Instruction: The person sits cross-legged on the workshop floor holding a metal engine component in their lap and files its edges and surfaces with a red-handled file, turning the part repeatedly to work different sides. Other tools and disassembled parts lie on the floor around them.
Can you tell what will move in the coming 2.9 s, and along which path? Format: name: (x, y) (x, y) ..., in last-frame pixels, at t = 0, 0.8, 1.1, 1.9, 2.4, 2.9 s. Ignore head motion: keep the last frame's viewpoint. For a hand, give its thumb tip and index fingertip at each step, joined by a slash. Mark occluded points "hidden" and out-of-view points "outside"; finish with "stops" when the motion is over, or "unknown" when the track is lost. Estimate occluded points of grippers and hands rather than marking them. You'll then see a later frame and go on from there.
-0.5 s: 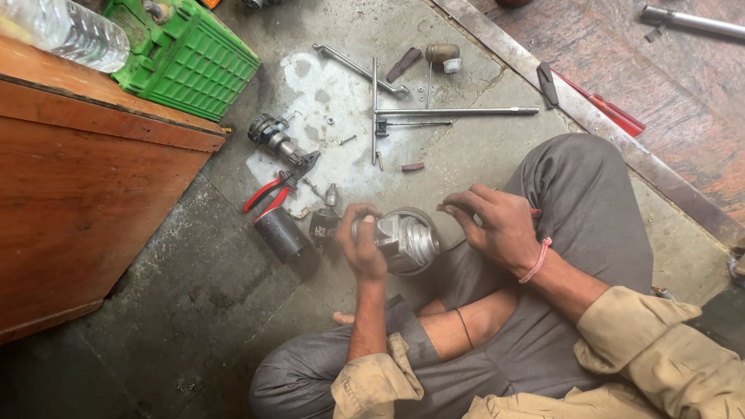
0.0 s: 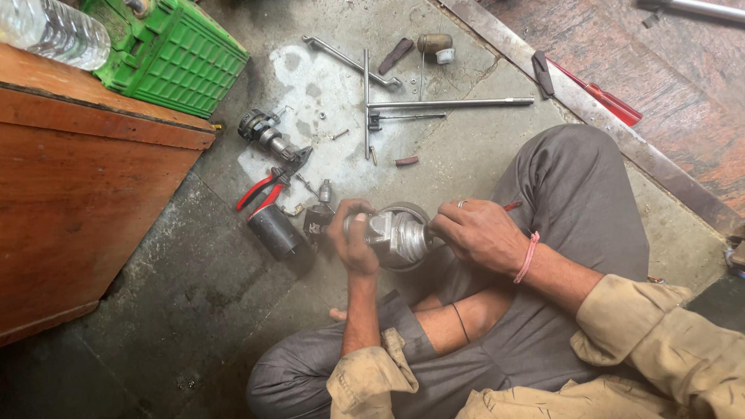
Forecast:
small red-handled file: (475, 221) (475, 214) (471, 226) (473, 220) (472, 210) (454, 245)
left hand: (361, 217)/(369, 212) (362, 220)/(368, 212) (362, 220)/(367, 212) (361, 220)/(367, 211) (352, 206)/(363, 207) (371, 204)/(359, 216)
right hand: (441, 236)/(439, 229) (448, 233)/(443, 220) (440, 235)/(439, 226) (440, 233)/(439, 222) (471, 219)/(472, 206) (451, 245)/(446, 228)

